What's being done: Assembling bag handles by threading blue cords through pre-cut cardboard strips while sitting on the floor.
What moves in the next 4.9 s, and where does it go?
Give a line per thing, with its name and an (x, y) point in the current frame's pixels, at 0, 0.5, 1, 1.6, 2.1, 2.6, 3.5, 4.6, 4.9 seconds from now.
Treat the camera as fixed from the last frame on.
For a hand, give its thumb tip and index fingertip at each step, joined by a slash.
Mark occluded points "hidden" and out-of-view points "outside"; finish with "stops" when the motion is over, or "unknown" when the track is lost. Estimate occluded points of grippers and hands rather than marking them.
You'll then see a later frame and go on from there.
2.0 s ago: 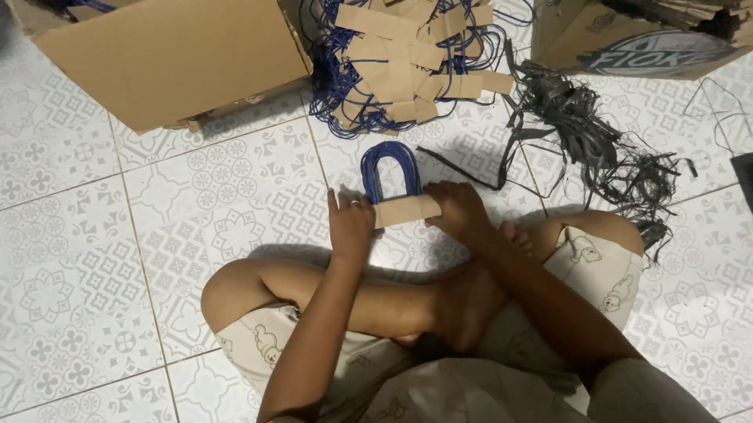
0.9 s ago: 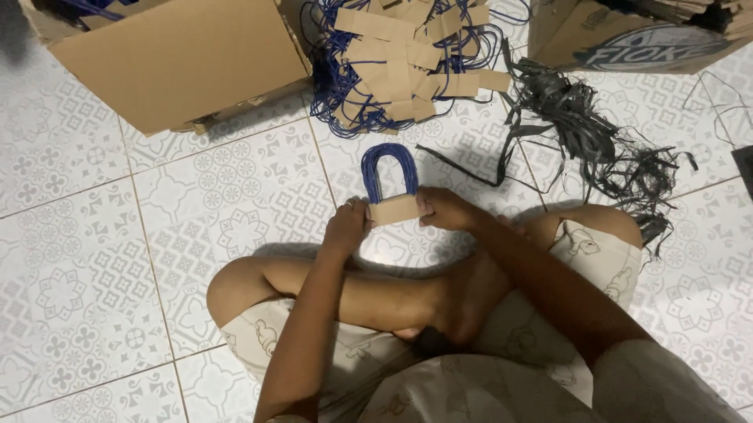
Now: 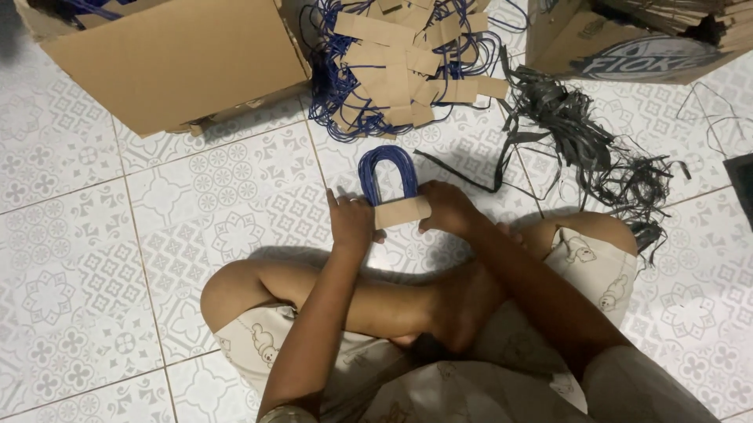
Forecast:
stack of blue cord handles with cardboard strips: (393, 200) (393, 197) (392, 180) stops
blue cord handle with cardboard strip: hidden hidden (405, 91) (401, 103) (421, 90) (406, 183) (394, 214) (396, 196) (394, 200)
left hand: (378, 227)/(359, 208) (367, 223)/(359, 211) (383, 137)/(369, 135) (405, 130)/(393, 125) (397, 108)/(390, 106) (379, 195)/(379, 189) (373, 214)/(377, 198) (355, 194)/(370, 198) (362, 207)/(357, 208)
right hand: (422, 230)/(419, 193) (422, 223)/(420, 197) (429, 106)/(436, 100) (406, 92)/(413, 83) (430, 106)/(444, 90) (432, 168)/(431, 170) (430, 200)/(429, 196) (436, 186)/(431, 193) (432, 199)/(430, 185)

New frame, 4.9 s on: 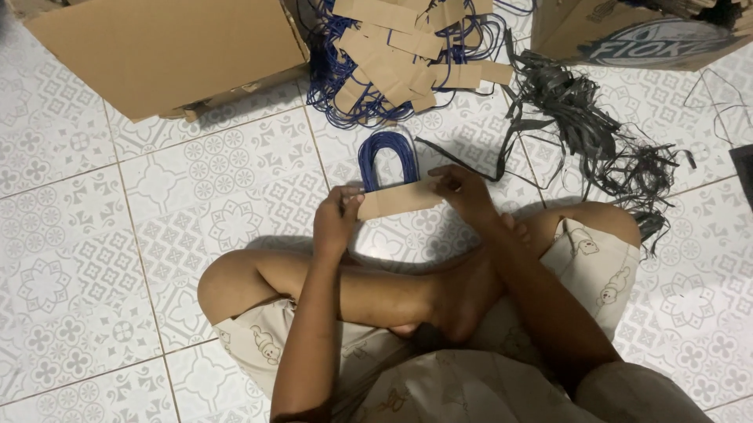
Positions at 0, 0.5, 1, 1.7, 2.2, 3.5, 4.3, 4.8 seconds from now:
stack of blue cord handles with cardboard strips: (389, 174) (394, 189) stops
left hand: (362, 197)/(357, 198) (397, 210)/(363, 180) (381, 221)/(361, 193) (415, 229)/(383, 177) (405, 235)/(391, 175) (345, 173)/(342, 191) (386, 239)/(349, 181) (364, 224)/(356, 197)
right hand: (434, 189)/(431, 174) (415, 211)/(421, 175) (420, 217)/(422, 185) (417, 211)/(416, 201) (411, 214)/(415, 193) (435, 165)/(430, 183) (420, 215)/(435, 167) (430, 215)/(423, 186)

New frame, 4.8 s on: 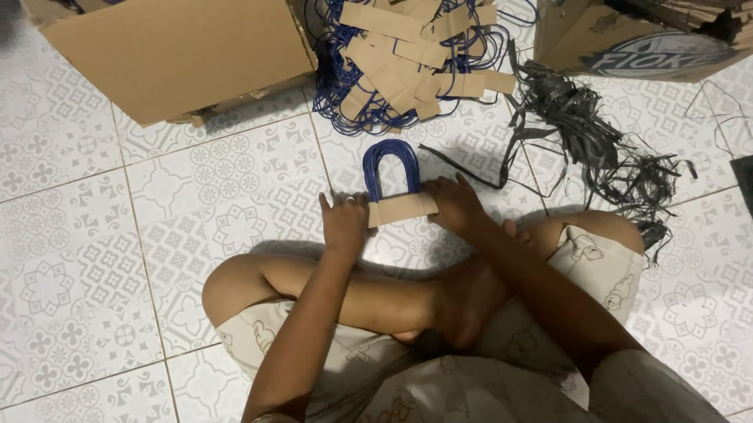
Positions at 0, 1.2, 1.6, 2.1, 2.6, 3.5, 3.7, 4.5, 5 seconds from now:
stack of blue cord handles with cardboard strips: (397, 196) (394, 179) (394, 179) (394, 179) (394, 179) (394, 179) (394, 179) (394, 179) (396, 191)
blue cord handle with cardboard strip: (382, 76) (377, 85) (394, 110) (396, 182) (398, 196) (402, 206) (404, 208) (400, 200) (400, 198)
left hand: (366, 227)/(359, 200) (367, 144)/(360, 129) (338, 117)/(370, 122) (376, 194)/(376, 184) (379, 212)/(370, 210) (387, 213)/(383, 196) (381, 202)/(382, 191) (374, 197)/(370, 184) (391, 230)/(363, 189)
right hand: (431, 219)/(426, 190) (399, 111)/(407, 107) (448, 105)/(449, 113) (435, 184)/(444, 158) (435, 194)/(432, 188) (429, 184)/(427, 183) (431, 188)/(429, 179) (421, 215)/(424, 187) (423, 219)/(425, 184)

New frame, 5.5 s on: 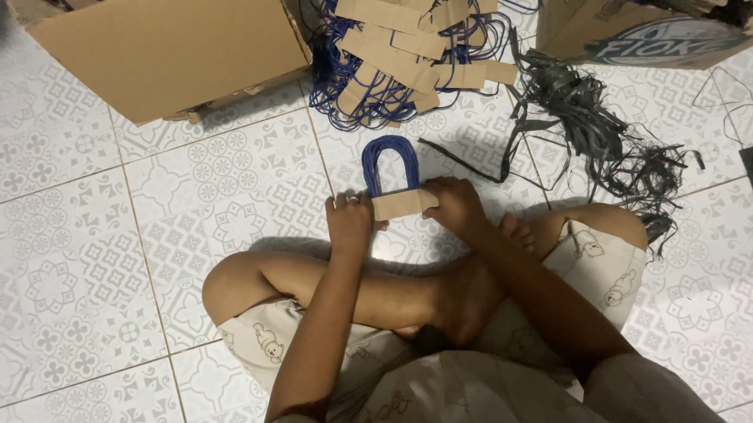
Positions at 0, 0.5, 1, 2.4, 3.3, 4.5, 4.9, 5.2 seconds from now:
stack of blue cord handles with cardboard strips: (397, 192) (394, 190) (395, 190) (393, 176) stops
blue cord handle with cardboard strip: hidden hidden hidden (388, 62) (390, 110) (399, 175) (395, 196) (406, 172)
left hand: (384, 225)/(366, 194) (415, 239)/(409, 191) (408, 232)/(404, 184) (374, 120)/(372, 113) (317, 83)/(375, 75) (360, 152)/(376, 162) (345, 158)/(355, 182) (379, 187)/(379, 150)
right hand: (426, 213)/(422, 188) (425, 214)/(423, 188) (424, 220)/(424, 179) (410, 88)/(416, 66) (442, 86)/(442, 102) (433, 160)/(442, 143) (429, 181)/(429, 153) (440, 167)/(448, 152)

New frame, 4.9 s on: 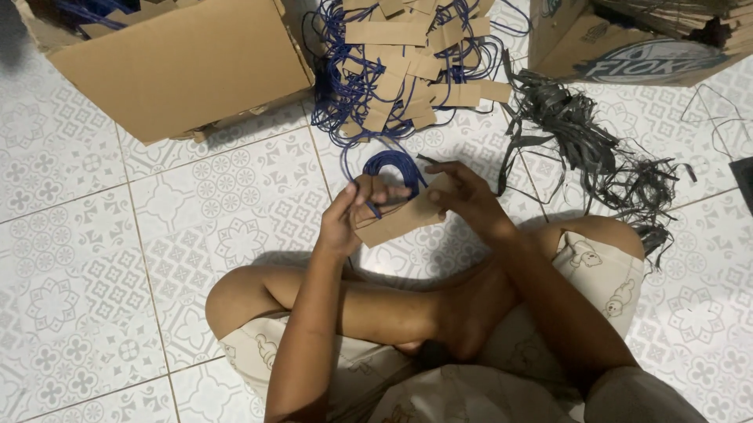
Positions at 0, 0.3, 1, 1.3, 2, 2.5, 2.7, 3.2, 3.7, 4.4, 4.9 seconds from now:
stack of blue cord handles with cardboard strips: (394, 182) (394, 182) (394, 182) (394, 182) (397, 202) stops
blue cord handle with cardboard strip: (398, 211) (408, 188) (402, 200) (401, 206) stops
left hand: (349, 175)/(359, 198) (382, 203)/(382, 166) (380, 214)/(375, 201) (380, 216)/(366, 210) (387, 220)/(384, 210) (391, 230)/(380, 208) (395, 236)/(381, 202) (372, 230)/(362, 217) (387, 246)/(359, 204) (353, 197)/(349, 208) (384, 254)/(361, 198)
right hand: (431, 196)/(431, 169) (441, 182)/(449, 168) (435, 211)/(436, 184) (426, 222)/(427, 195) (428, 225)/(420, 200) (429, 221)/(411, 192) (427, 227)/(415, 189) (428, 232)/(419, 201) (422, 237)/(419, 194) (421, 168)/(429, 189) (420, 230)/(427, 182)

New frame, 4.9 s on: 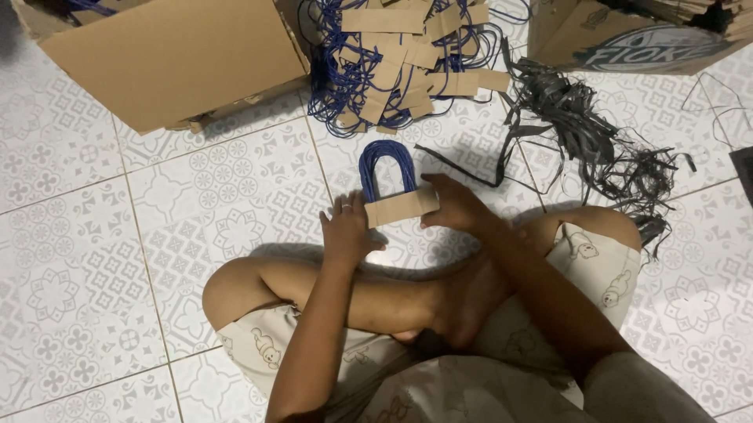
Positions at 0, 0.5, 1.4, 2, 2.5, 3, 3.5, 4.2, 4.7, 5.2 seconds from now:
blue cord handle with cardboard strip: hidden hidden hidden hidden (431, 86) (428, 91) (432, 23) (417, 207) (398, 198) (399, 201)
left hand: (381, 248)/(359, 192) (354, 218)/(358, 203) (375, 187)/(356, 170) (385, 171)/(369, 149) unknown
right hand: (417, 224)/(425, 176) (431, 217)/(421, 191) (391, 191)/(415, 162) (399, 181)/(421, 155) (406, 120)/(407, 103) (399, 92)/(401, 97) (471, 38)/(464, 39) (422, 138)/(416, 129) (426, 205)/(428, 199) (421, 221)/(418, 195)

